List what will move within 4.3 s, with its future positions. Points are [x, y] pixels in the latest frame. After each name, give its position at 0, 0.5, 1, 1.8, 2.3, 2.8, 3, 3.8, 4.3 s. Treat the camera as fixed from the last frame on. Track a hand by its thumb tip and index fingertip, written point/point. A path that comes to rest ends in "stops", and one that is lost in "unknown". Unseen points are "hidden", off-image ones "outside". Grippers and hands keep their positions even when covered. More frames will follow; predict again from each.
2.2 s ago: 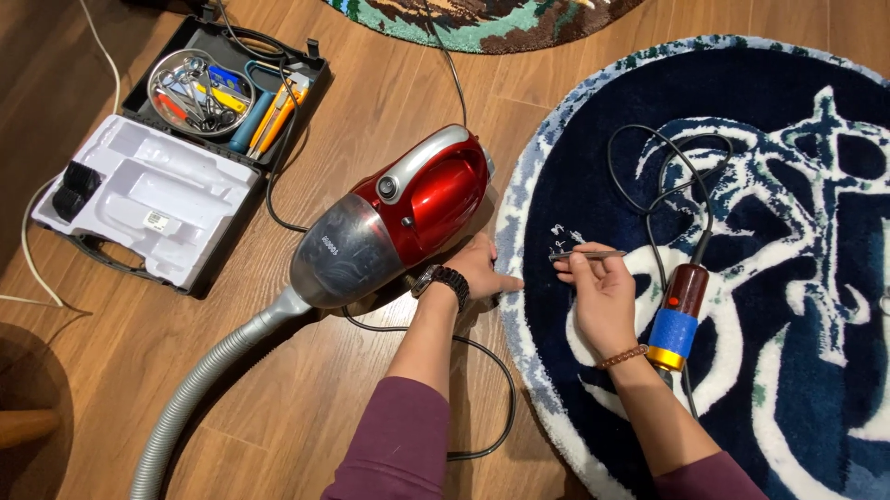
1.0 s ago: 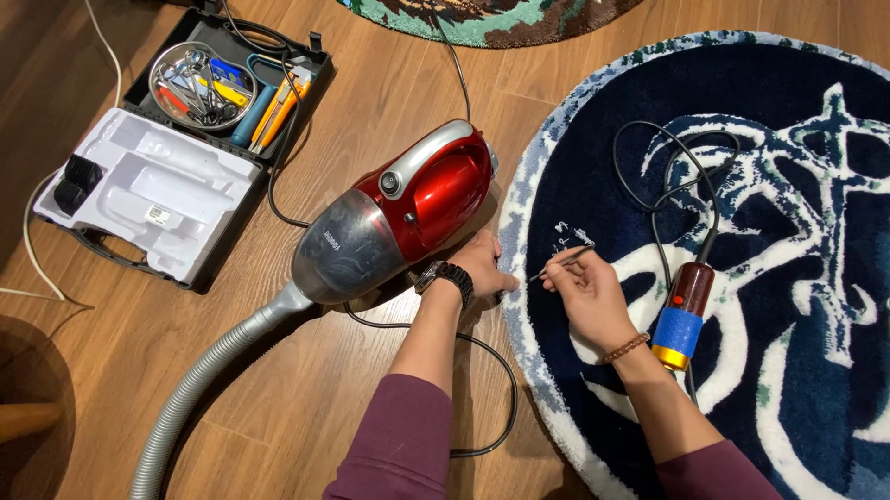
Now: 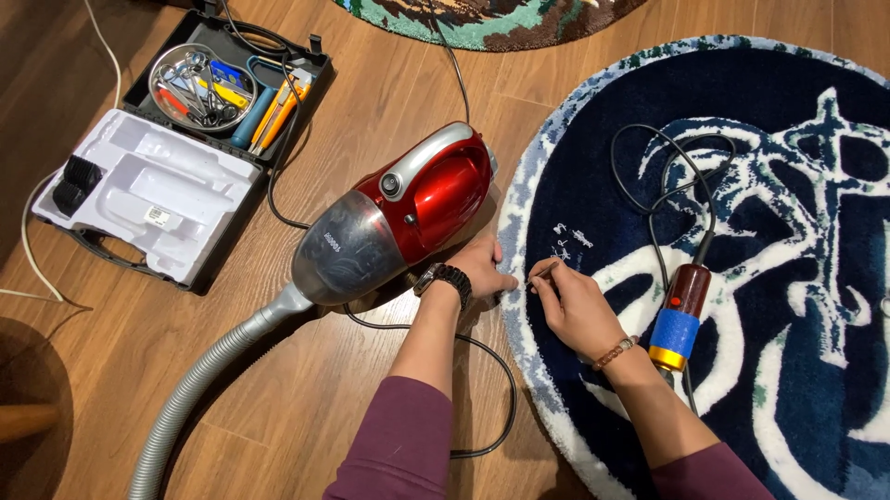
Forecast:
metal tweezers: [544, 271] [553, 262] [569, 258] [551, 276] [555, 264] [564, 259] [571, 257] [551, 280] [553, 267]
left hand: [513, 289]/[498, 264] [527, 275]/[524, 284] [530, 256]/[532, 273] [520, 274]/[522, 274] [530, 281]/[529, 283] [533, 273]/[522, 285] [528, 257]/[531, 266] [526, 275]/[526, 271] [526, 281]/[526, 282]
right hand: [536, 280]/[532, 279] [544, 271]/[538, 269] [558, 259]/[555, 257] [538, 282]/[534, 279] [543, 273]/[537, 267] [547, 268]/[547, 262] [562, 258]/[560, 253] [542, 283]/[538, 284] [542, 275]/[538, 270]

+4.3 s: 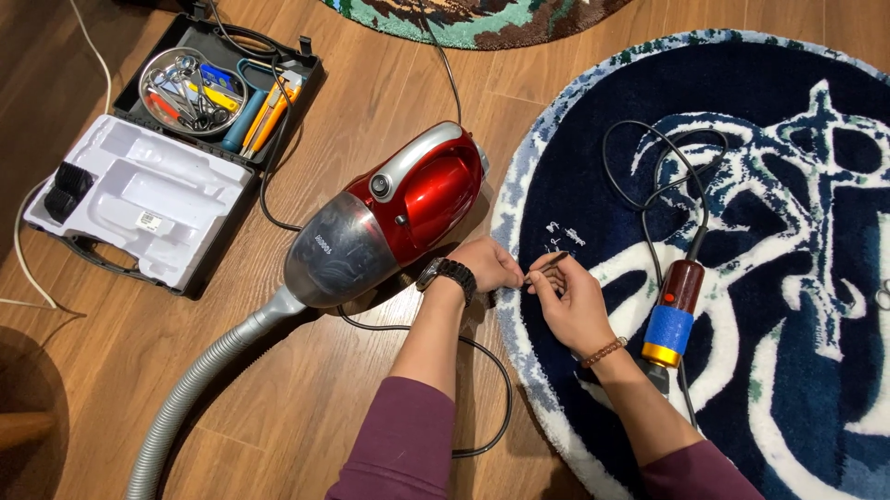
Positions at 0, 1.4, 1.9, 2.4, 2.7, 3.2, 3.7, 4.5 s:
metal tweezers: [547, 265] [567, 274] [545, 282] [540, 279] [541, 270] [551, 265] [567, 257] [560, 260]
left hand: [521, 280]/[521, 280] [521, 275]/[517, 266] [521, 276]/[516, 265] [518, 276]/[523, 275] [516, 277]/[521, 277] [527, 282]/[519, 285] [516, 256]/[515, 265] [508, 245]/[485, 266]
right hand: [536, 273]/[531, 268] [555, 278]/[555, 268] [537, 285]/[531, 285] [534, 283]/[529, 283] [531, 279]/[525, 275] [537, 272]/[535, 267] [557, 258]/[560, 251] [550, 260]/[550, 252]

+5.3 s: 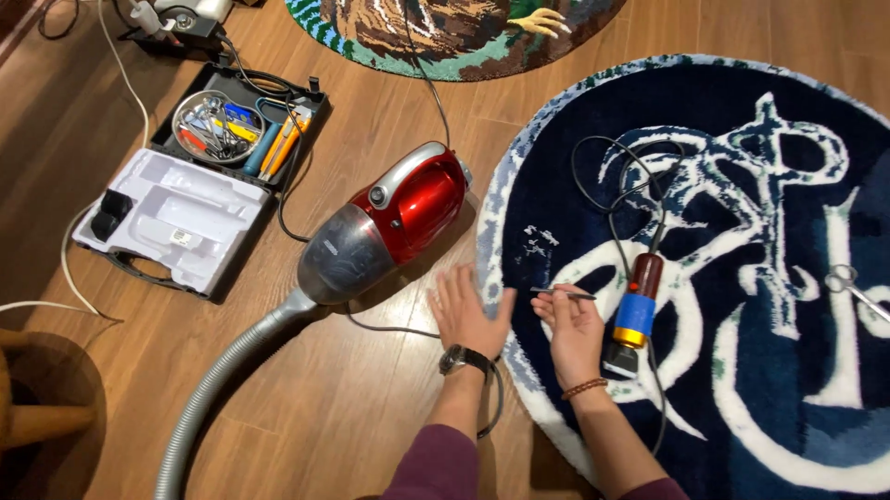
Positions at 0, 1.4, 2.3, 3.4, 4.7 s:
metal tweezers: [563, 293] [552, 263] [520, 269] [519, 268] [540, 256]
left hand: [512, 288]/[469, 269] [491, 276]/[456, 263] [492, 275]/[456, 260] [493, 275]/[457, 261] [484, 274]/[457, 260]
right hand: [560, 294]/[557, 285] [542, 265]/[542, 260] [511, 274]/[507, 270] [512, 272]/[509, 268] [529, 259]/[526, 255]

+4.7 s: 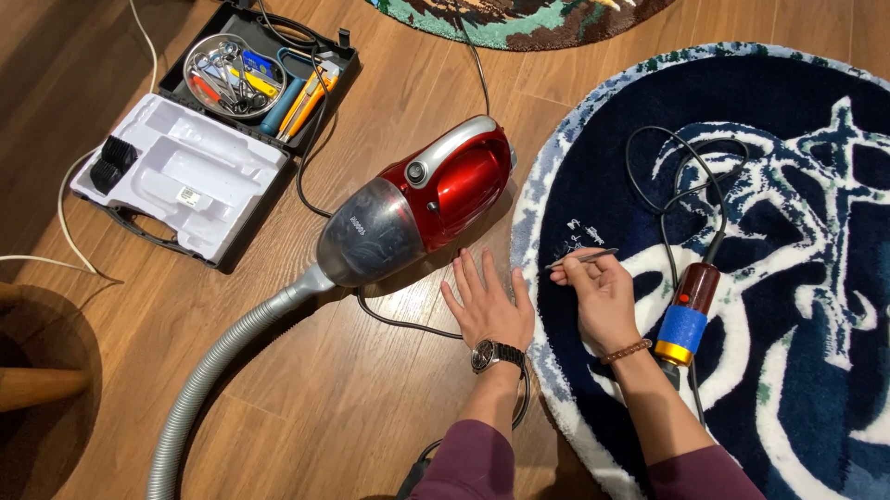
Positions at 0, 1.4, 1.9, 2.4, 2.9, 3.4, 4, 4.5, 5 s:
metal tweezers: [581, 258] [563, 266] [564, 261] [573, 259] [555, 271] [588, 248] [557, 268] [573, 256] [567, 260]
right hand: [569, 260]/[566, 255] [553, 270]/[551, 264] [552, 266]/[548, 264] [560, 261]/[556, 256] [548, 274]/[543, 271] [577, 246]/[575, 243] [548, 273]/[543, 269] [562, 256]/[560, 252] [554, 264]/[552, 258]

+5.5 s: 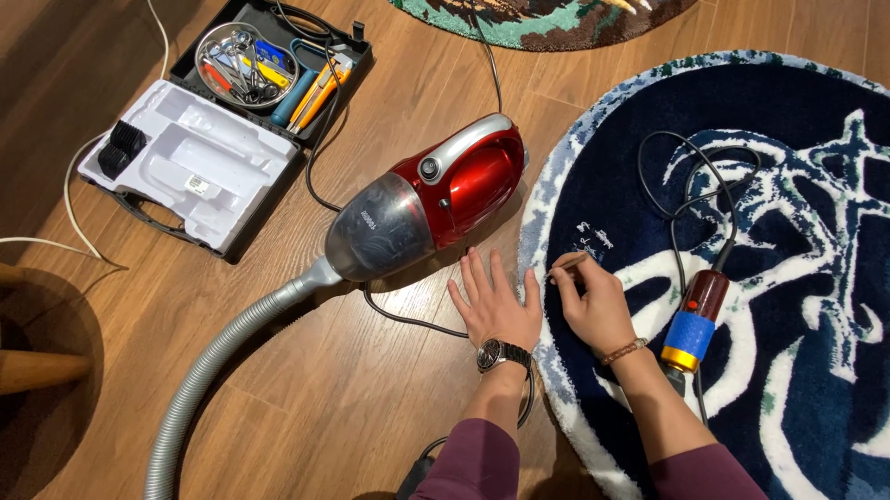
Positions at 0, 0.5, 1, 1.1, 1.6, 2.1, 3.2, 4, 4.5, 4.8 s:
metal tweezers: [567, 265] [588, 258] [579, 263] [588, 259] [590, 261] [603, 257] [620, 251] [579, 261] [605, 252] [569, 266]
right hand: [557, 269]/[553, 266] [577, 260]/[573, 255] [569, 265]/[566, 260] [575, 259]/[574, 256] [580, 261]/[578, 253] [586, 260]/[587, 252] [608, 250]/[608, 245] [567, 264]/[563, 258] [593, 253]/[592, 245] [558, 270]/[557, 268]

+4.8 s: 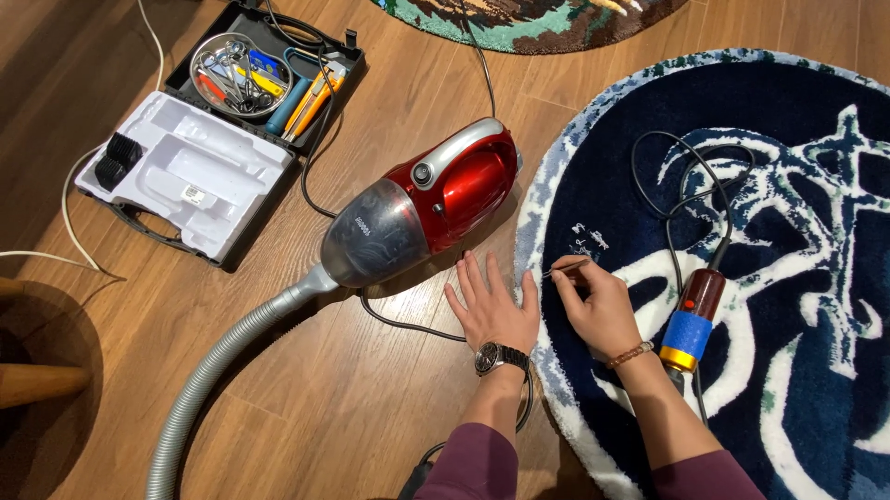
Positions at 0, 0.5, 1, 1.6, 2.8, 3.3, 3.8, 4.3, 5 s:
metal tweezers: [566, 268] [593, 254] [560, 261] [567, 257] [591, 259] [562, 265] [556, 266] [584, 252] [562, 263]
right hand: [554, 272]/[554, 270] [582, 255]/[579, 249] [550, 287]/[547, 273] [552, 267]/[548, 273] [582, 264]/[578, 256] [548, 270]/[549, 270] [546, 273]/[547, 273] [573, 250]/[570, 249] [549, 268]/[549, 272]

